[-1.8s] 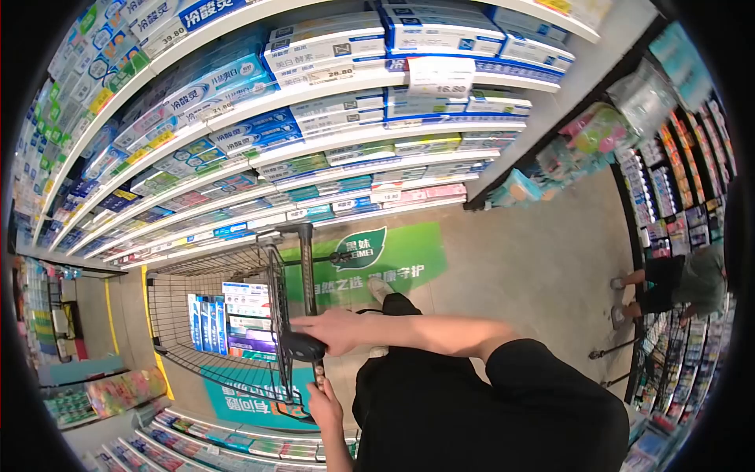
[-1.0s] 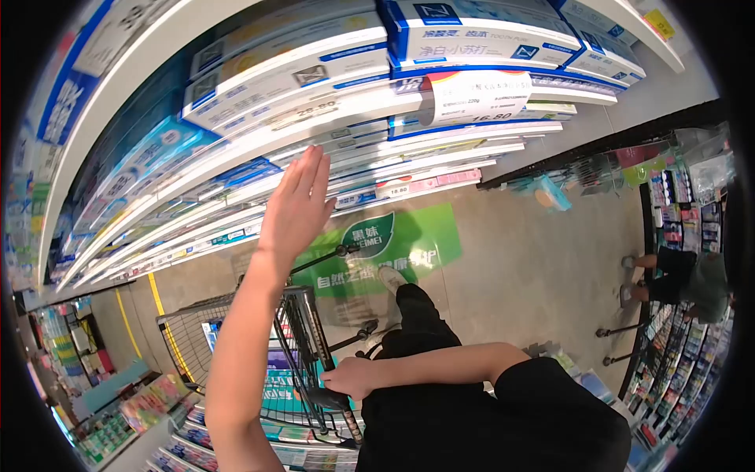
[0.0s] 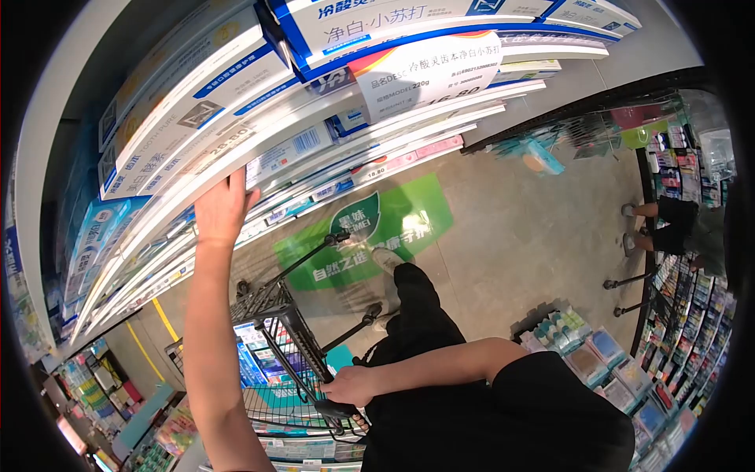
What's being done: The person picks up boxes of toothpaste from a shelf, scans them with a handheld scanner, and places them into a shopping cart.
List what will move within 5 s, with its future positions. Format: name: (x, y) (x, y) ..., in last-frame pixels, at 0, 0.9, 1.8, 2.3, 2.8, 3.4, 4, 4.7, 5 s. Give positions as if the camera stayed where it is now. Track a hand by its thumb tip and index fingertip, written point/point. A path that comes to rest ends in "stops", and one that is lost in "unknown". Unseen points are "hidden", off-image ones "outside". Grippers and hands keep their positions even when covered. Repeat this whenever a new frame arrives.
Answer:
black wire shopping cart: (271, 366) (258, 366) (265, 379) (265, 379) (261, 382) (251, 371) stops
black handheld barcode scanner: (335, 408) (323, 401) (326, 449) (304, 449) (337, 416) (349, 415) stops
white toothpaste box with blue trim: (287, 152) (255, 417) (301, 447) (292, 441) (206, 414) (207, 363) (220, 362) stops
left hand: (249, 188)/(239, 151) (281, 433)/(264, 418) (307, 453)/(298, 443) (294, 443)/(288, 435) (207, 414)/(205, 409) (216, 369)/(207, 366) (225, 367)/(221, 365) stops
right hand: (357, 400)/(343, 394) (342, 406)/(326, 393) (344, 458)/(327, 449) (319, 459)/(304, 448) (347, 426)/(337, 416) (349, 420)/(350, 414) stops

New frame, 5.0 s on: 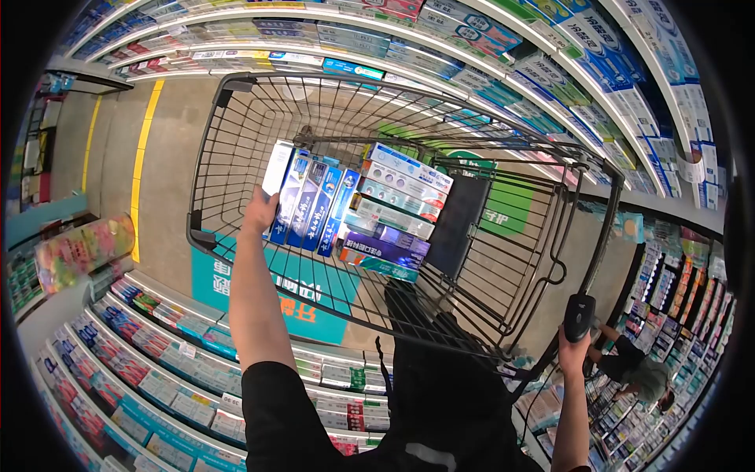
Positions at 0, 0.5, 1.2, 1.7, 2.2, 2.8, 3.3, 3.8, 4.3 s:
black wire shopping cart: (389, 218) (397, 228) (442, 233) (441, 241) (432, 236) (375, 246) (322, 248) (283, 249) (265, 236)
black handheld barcode scanner: (578, 317) (575, 312) (596, 290) (589, 285) (585, 314) (570, 318) (574, 277) (561, 261) (556, 214)
white toothpaste box with blue trim: (275, 177) (168, 214) stops
left hand: (276, 194)/(262, 191) (320, 262)/(313, 257) (544, 361)/(538, 358) (568, 347)/(549, 340) (566, 378)/(554, 372) (545, 321)/(528, 331) (492, 339)/(474, 355) (439, 352)/(420, 367) (410, 358)/(397, 367)
right hand: (563, 327)/(570, 320) (564, 329)/(577, 307) (593, 308)/(597, 285) (593, 304)/(591, 288) (589, 322)/(586, 308) (574, 328)/(571, 314) (583, 291)/(577, 275) (570, 281)/(566, 267) (567, 233)/(558, 217)

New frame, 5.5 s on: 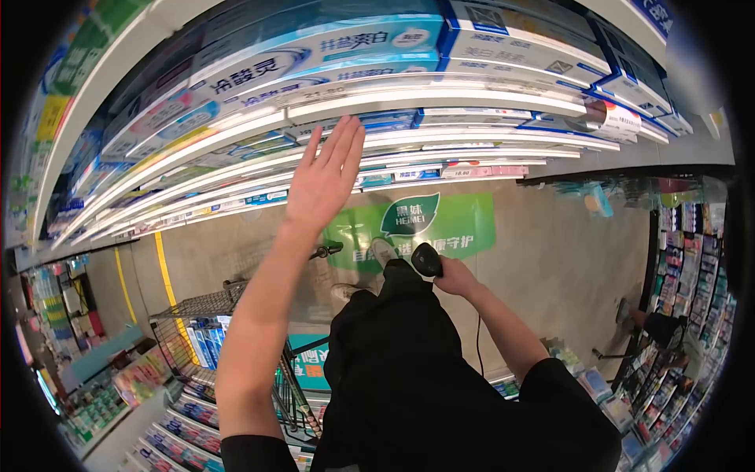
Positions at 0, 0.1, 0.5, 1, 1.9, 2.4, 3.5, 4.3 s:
black handheld barcode scanner: (427, 261) (432, 265) (437, 268) (435, 272) (282, 347) (261, 384) (274, 370) (281, 369)
blue toothpaste box with white back: (375, 119) (375, 119) (359, 123) (366, 146) (258, 390) (206, 402) (216, 348) (218, 345)
left hand: (353, 169)/(362, 130) (352, 163)/(355, 119) (329, 126)/(316, 92) (329, 191)/(312, 154) (268, 419)/(261, 388) (210, 406)/(208, 399) (225, 361)/(217, 357) (227, 357)/(218, 352)
right hand: (438, 279)/(436, 265) (442, 282)/(440, 269) (447, 286)/(446, 275) (443, 290)/(441, 275) (299, 365)/(283, 348) (268, 390)/(253, 377) (280, 378)/(272, 368) (287, 378)/(278, 365)

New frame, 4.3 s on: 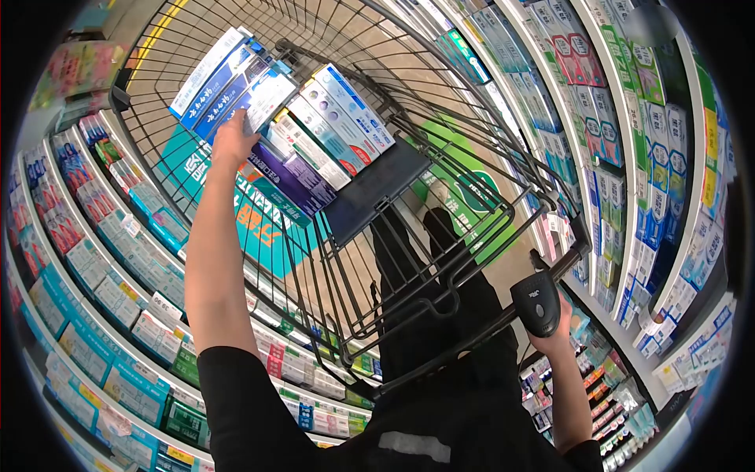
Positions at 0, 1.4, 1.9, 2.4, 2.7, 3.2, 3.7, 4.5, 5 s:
black wire shopping cart: (342, 171) (337, 173) (332, 170) (329, 153) (324, 153) (336, 144) (329, 137) (344, 130) (344, 130)
black handheld barcode scanner: (536, 303) (534, 300) (532, 296) (536, 285) (524, 295) (536, 322) (550, 253) (566, 244) (563, 264)
blue toothpaste box with white back: (262, 104) (245, 100) stops
left hand: (256, 136)/(243, 112) (227, 141)/(212, 122) (433, 352)/(433, 341) (469, 362)/(465, 337) (461, 354)/(458, 335) (451, 348)/(442, 331) (443, 312)/(433, 323) (499, 268)/(486, 269) (668, 214)/(671, 200)
right hand: (526, 317)/(528, 294) (526, 314)/(527, 291) (527, 312)/(532, 288) (528, 308)/(538, 285) (521, 321)/(536, 284) (535, 339)/(547, 311) (554, 270)/(553, 255) (566, 267)/(567, 252) (561, 294)/(563, 279)

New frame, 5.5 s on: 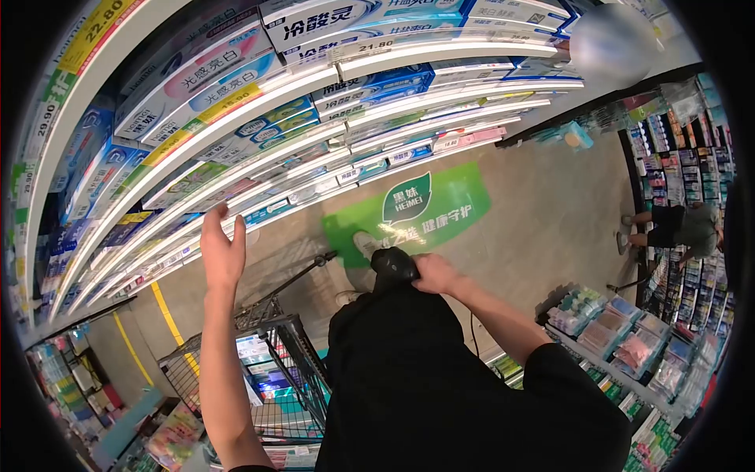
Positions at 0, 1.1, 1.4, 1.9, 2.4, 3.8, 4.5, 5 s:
black handheld barcode scanner: (394, 265) (412, 251) (410, 243) (329, 261) (223, 333) (308, 391) stops
white, blue and lime-green toothpaste box: (260, 127) (220, 153) (232, 169) (243, 299) (260, 372) (223, 377) stops
left hand: (237, 217)/(222, 204) (227, 156)/(206, 144) (232, 191)/(212, 192) (239, 350)/(252, 331) (291, 411)/(283, 390) (238, 386)/(229, 385) stops
right hand: (415, 281)/(414, 265) (428, 266)/(423, 253) (426, 258)/(420, 243) (346, 292)/(329, 267) (242, 358)/(236, 348) (314, 391)/(298, 380) stops

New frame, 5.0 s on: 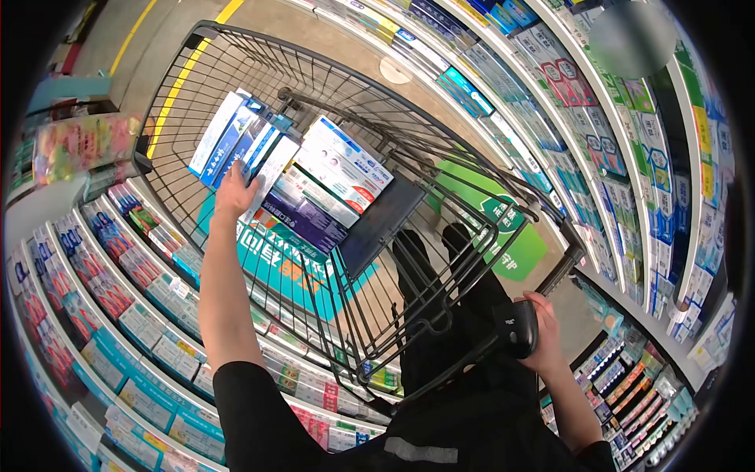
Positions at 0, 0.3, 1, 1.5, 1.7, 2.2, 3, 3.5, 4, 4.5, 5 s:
black wire shopping cart: (334, 210) (334, 207) (349, 203) (322, 194) (322, 194) (322, 194) (322, 194) (322, 194) (294, 172) (304, 159) (303, 150)
black handheld barcode scanner: (516, 329) (517, 328) (543, 332) (594, 284) (606, 267) (602, 262) (641, 268) (581, 280) (495, 294) (500, 294) (502, 290)
white, blue and lime-green toothpaste box: (256, 151) (237, 139) stops
green and white toothpaste box: (631, 63) (631, 63) (631, 63) (631, 63) (631, 63) (630, 74) (543, 188) (415, 295) (190, 99) (222, 100) (227, 102)
left hand: (256, 179)/(235, 160) (242, 174)/(225, 156) (515, 161)/(512, 150) (628, 119)/(627, 100) (643, 100)/(654, 77) (621, 71)/(632, 56) (563, 197)/(521, 153) (393, 279)/(412, 251) (193, 132)/(177, 112) (216, 125)/(210, 107) (219, 128)/(210, 105)
right hand: (511, 334)/(520, 308) (511, 334)/(518, 307) (547, 346)/(558, 317) (594, 302)/(599, 286) (607, 286)/(610, 269) (604, 286)/(606, 261) (636, 300)/(639, 276) (578, 307)/(583, 269) (502, 302)/(502, 271) (489, 300)/(496, 265) (498, 293)/(503, 265)

